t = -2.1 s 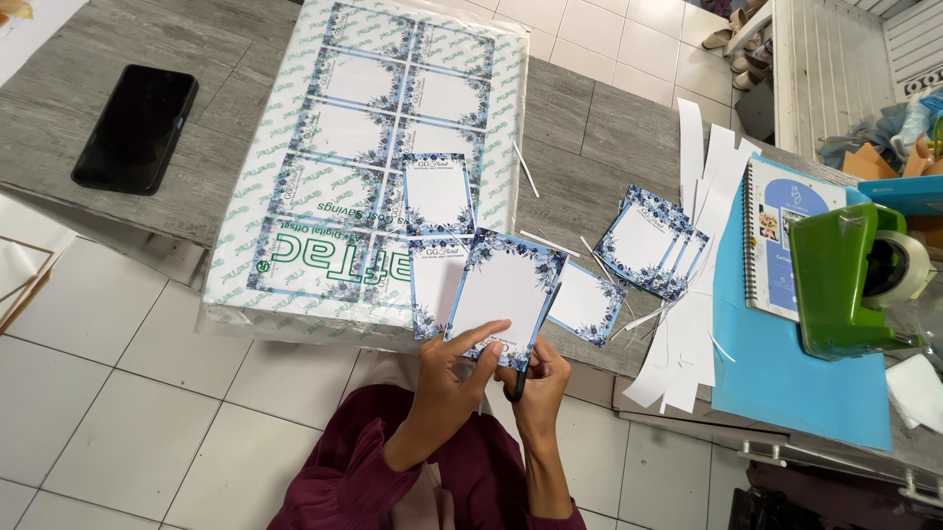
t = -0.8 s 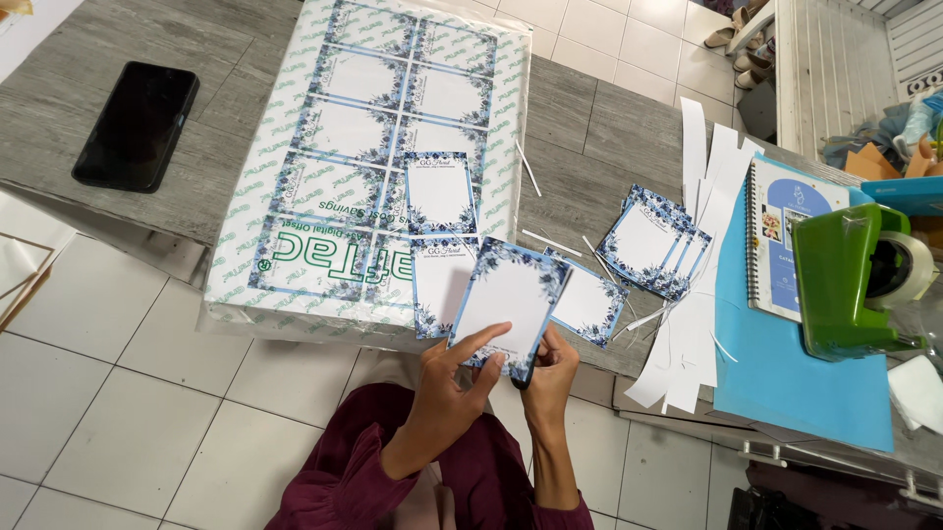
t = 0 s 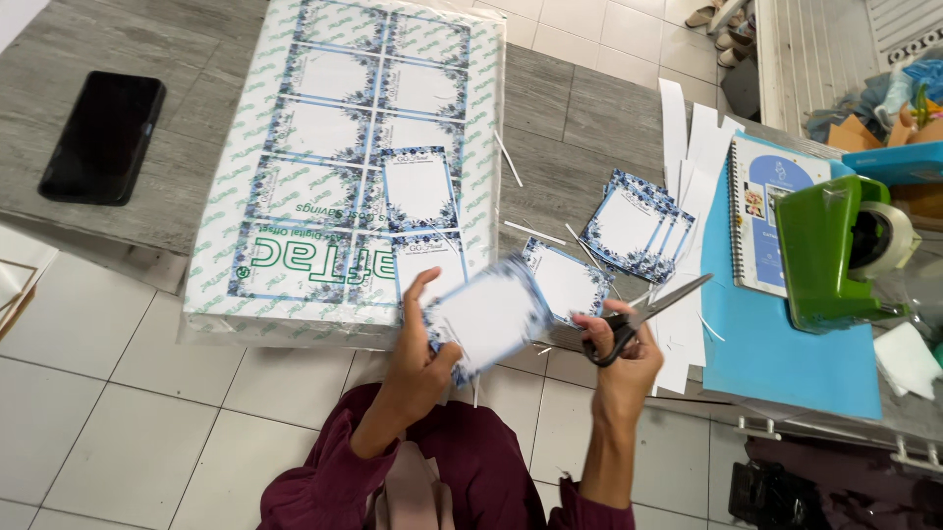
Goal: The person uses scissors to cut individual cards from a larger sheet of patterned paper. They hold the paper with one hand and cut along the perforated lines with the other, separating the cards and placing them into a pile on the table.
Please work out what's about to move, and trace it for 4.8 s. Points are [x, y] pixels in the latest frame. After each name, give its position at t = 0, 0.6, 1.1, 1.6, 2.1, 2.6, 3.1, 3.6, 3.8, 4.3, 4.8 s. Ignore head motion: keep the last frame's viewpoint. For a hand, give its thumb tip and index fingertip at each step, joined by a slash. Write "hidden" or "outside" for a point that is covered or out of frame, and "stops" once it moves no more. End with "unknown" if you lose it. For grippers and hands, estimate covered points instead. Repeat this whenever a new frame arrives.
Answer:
black-handled scissors: [634, 319] [725, 300] [703, 235] [702, 216] [747, 218] [652, 267] [691, 235] [687, 206] [659, 225] [672, 177] [665, 187]
blue floral card: [486, 317] [643, 309] [651, 228] [654, 227] [657, 222] [657, 222] hidden hidden hidden hidden hidden
blue floral card: [564, 283] [564, 283] [564, 283] [564, 283] [574, 289] [597, 281] [649, 223] [650, 219] [636, 224] [644, 225] [650, 232]
left hand: [453, 353]/[438, 270] [654, 263]/[692, 208] [629, 214]/[613, 174] [657, 210]/[621, 199] [535, 303]/[564, 245] [585, 247]/[618, 233] [487, 298]/[499, 263] [404, 334]/[384, 301] [416, 341]/[397, 309] [464, 350]/[458, 321] [464, 368]/[465, 339]
right hand: [589, 316]/[606, 301] [656, 319]/[692, 299] [661, 248]/[698, 241] [664, 234]/[699, 224] [702, 232]/[740, 222] [617, 302]/[633, 272] [664, 250]/[688, 246] [658, 224]/[691, 206] [639, 237]/[663, 220] [653, 209]/[668, 156] [649, 201]/[655, 166]

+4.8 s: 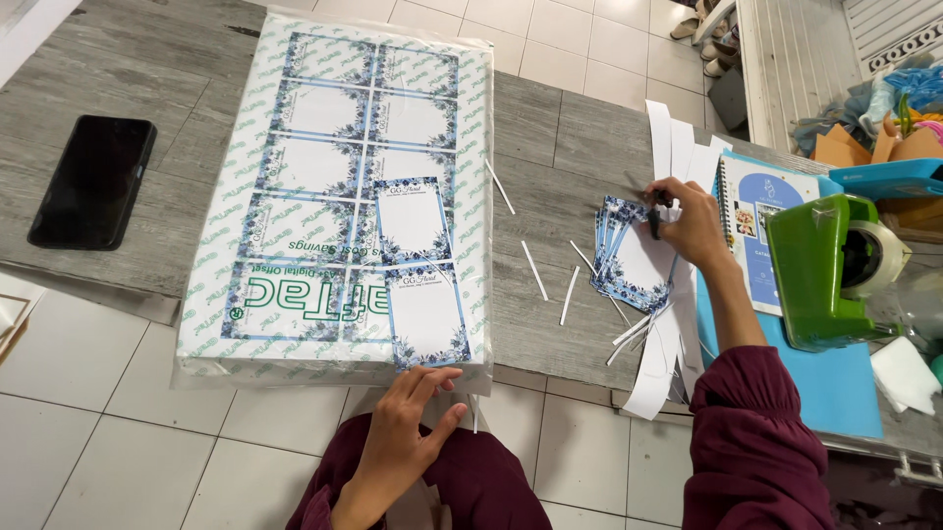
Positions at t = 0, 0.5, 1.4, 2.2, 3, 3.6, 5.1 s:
black-handled scissors: [656, 211] [830, 214] [552, 341] [514, 393] stops
blue floral card: [642, 258] [688, 268] [477, 274] [497, 294] [506, 296] stops
left hand: [461, 406]/[461, 376] [516, 442]/[526, 426] [499, 351]/[493, 362] [513, 357]/[510, 382] [516, 360]/[509, 382] [519, 360]/[514, 373] [522, 359]/[514, 384]
right hand: [641, 225]/[645, 190] [753, 253]/[789, 212] [498, 346]/[528, 330] [475, 418]/[487, 394] [477, 415]/[489, 400] [478, 407]/[490, 399] [482, 401]/[497, 411]

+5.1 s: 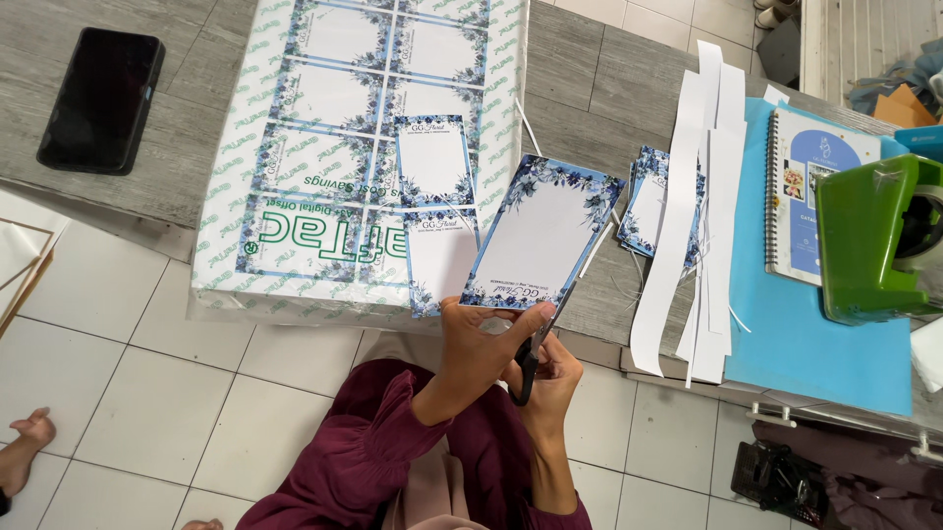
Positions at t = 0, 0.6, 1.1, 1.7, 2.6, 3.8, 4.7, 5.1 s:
black-handled scissors: [533, 344] [533, 347] [533, 346] [538, 345] [565, 331] [554, 333] stops
blue floral card: [541, 238] [541, 244] [545, 247] [541, 241] [531, 248] [486, 284] [501, 298] [502, 298]
left hand: [549, 307]/[539, 332] [550, 312]/[534, 344] [549, 314]/[541, 342] [539, 310]/[526, 339] [518, 301]/[516, 303] [531, 314]/[517, 341] [539, 325]/[529, 311] [538, 327]/[524, 312]
right hand: [502, 349]/[517, 360] [505, 349]/[508, 336] [505, 345]/[511, 338] [506, 339]/[517, 345] [526, 329]/[531, 333] [526, 372]/[518, 349] [529, 358]/[535, 348] [532, 363]/[533, 349]

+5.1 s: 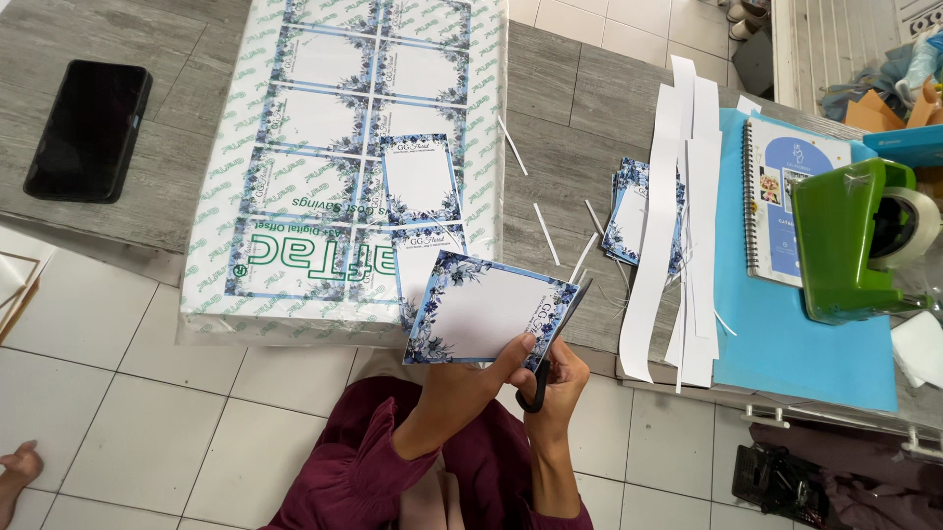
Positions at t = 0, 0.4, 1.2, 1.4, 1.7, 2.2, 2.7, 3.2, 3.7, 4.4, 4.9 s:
black-handled scissors: [545, 347] [544, 348] [685, 210] [675, 205] [700, 215] [759, 242] [804, 224] [735, 164] [674, 170] [427, 205] [582, 212]
blue floral card: [491, 312] [489, 313] [559, 304] [620, 205] [640, 204] [645, 211] [704, 197] [687, 232] [652, 222] [646, 231] [646, 231]
strip of two floral cards: [424, 224] [424, 224] [424, 224] [424, 224] [424, 224] [424, 224] [424, 224] [424, 224] [424, 224] [442, 245] [446, 250]
bunch of long white paper strips: [676, 225] [676, 225] [678, 213] [681, 214] [696, 219] [713, 235] [703, 238] stops
left hand: [527, 340]/[513, 326] [527, 343]/[508, 329] [583, 314]/[547, 280] [657, 217]/[607, 208] [644, 190]/[624, 202] [647, 214]/[620, 212] [734, 194]/[689, 199] [621, 290]/[624, 261] [562, 354]/[567, 325] [432, 315]/[424, 301] [434, 293]/[398, 228]
right hand: [522, 376]/[523, 362] [518, 371]/[523, 366] [651, 241]/[694, 224] [652, 236]/[689, 220] [677, 236]/[699, 223] [739, 264]/[763, 243] [738, 231]/[758, 218] [708, 198]/[712, 172] [688, 186]/[672, 160] [450, 234]/[443, 208] [589, 220]/[593, 202]

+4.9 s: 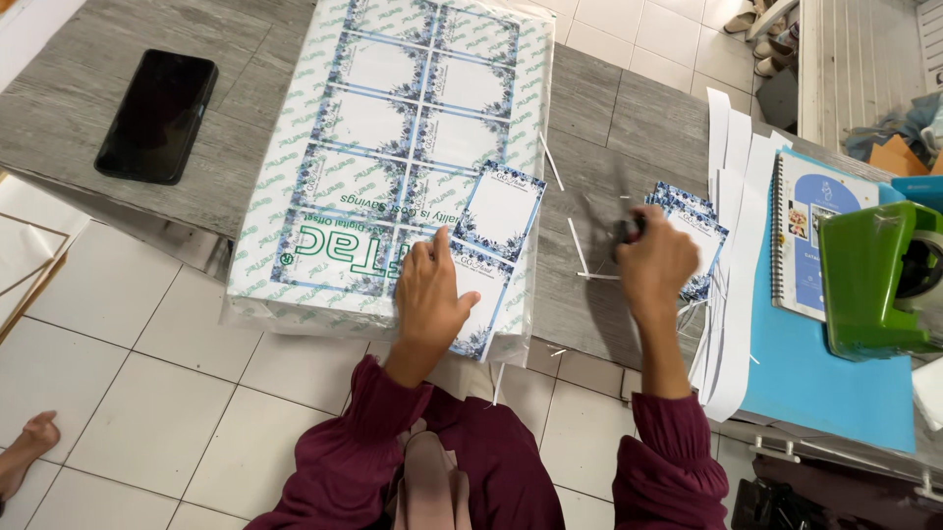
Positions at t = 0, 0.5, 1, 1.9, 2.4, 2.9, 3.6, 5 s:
black-handled scissors: [619, 228] [595, 227] [593, 197] [585, 277] [563, 286] [595, 294] [549, 374] [547, 377]
strip of two floral cards: [483, 255] [487, 255] [492, 251] [487, 200] [492, 215] [501, 192] [541, 196] [545, 201]
left hand: [471, 295]/[442, 229] [469, 293]/[450, 238] [464, 294]/[460, 230] [471, 255]/[439, 217] [495, 294]/[485, 236] [514, 300]/[511, 240] [535, 340]/[534, 258] [537, 344]/[543, 261]
right hand: [626, 236]/[631, 220] [557, 235]/[586, 219] [557, 214]/[588, 201] [523, 292]/[552, 267] [530, 287]/[552, 267] [542, 286]/[570, 274] [514, 417]/[511, 369] [512, 414]/[518, 376]

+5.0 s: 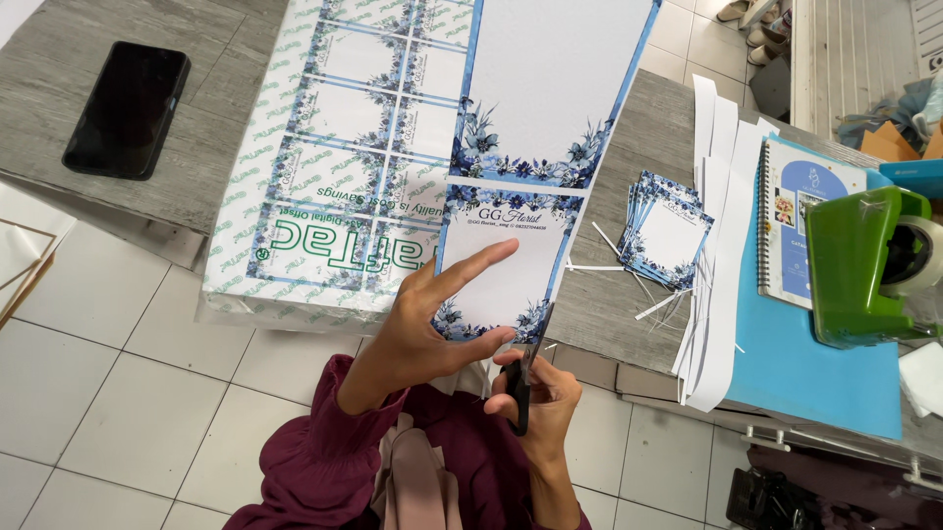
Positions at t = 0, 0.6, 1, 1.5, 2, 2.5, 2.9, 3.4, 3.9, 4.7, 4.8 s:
black-handled scissors: [526, 368] [529, 368] [524, 374] [521, 378] [518, 380] [521, 387] [525, 387] [522, 394] [518, 401] hidden hidden
strip of two floral cards: [517, 187] [524, 199] [526, 194] [521, 205] [517, 217] [518, 234] [502, 241] [496, 254] [497, 263] [499, 277] [504, 284]
left hand: [509, 333]/[513, 248] [515, 346]/[517, 256] [520, 349]/[518, 258] [511, 349]/[514, 264] [507, 355]/[512, 270] [509, 371]/[511, 288] [486, 359]/[494, 270] [505, 298]/[516, 240] [503, 307]/[518, 254] [506, 319]/[515, 260] [513, 329]/[522, 269]
right hand: [490, 406]/[498, 367] [503, 414]/[502, 368] [482, 374]/[505, 372] [486, 362]/[505, 372] [486, 356]/[502, 368] [485, 364]/[500, 355] [484, 369]/[505, 372] [493, 378]/[511, 382] [498, 374]/[501, 377] [507, 360]/[499, 361] [506, 357]/[503, 343]

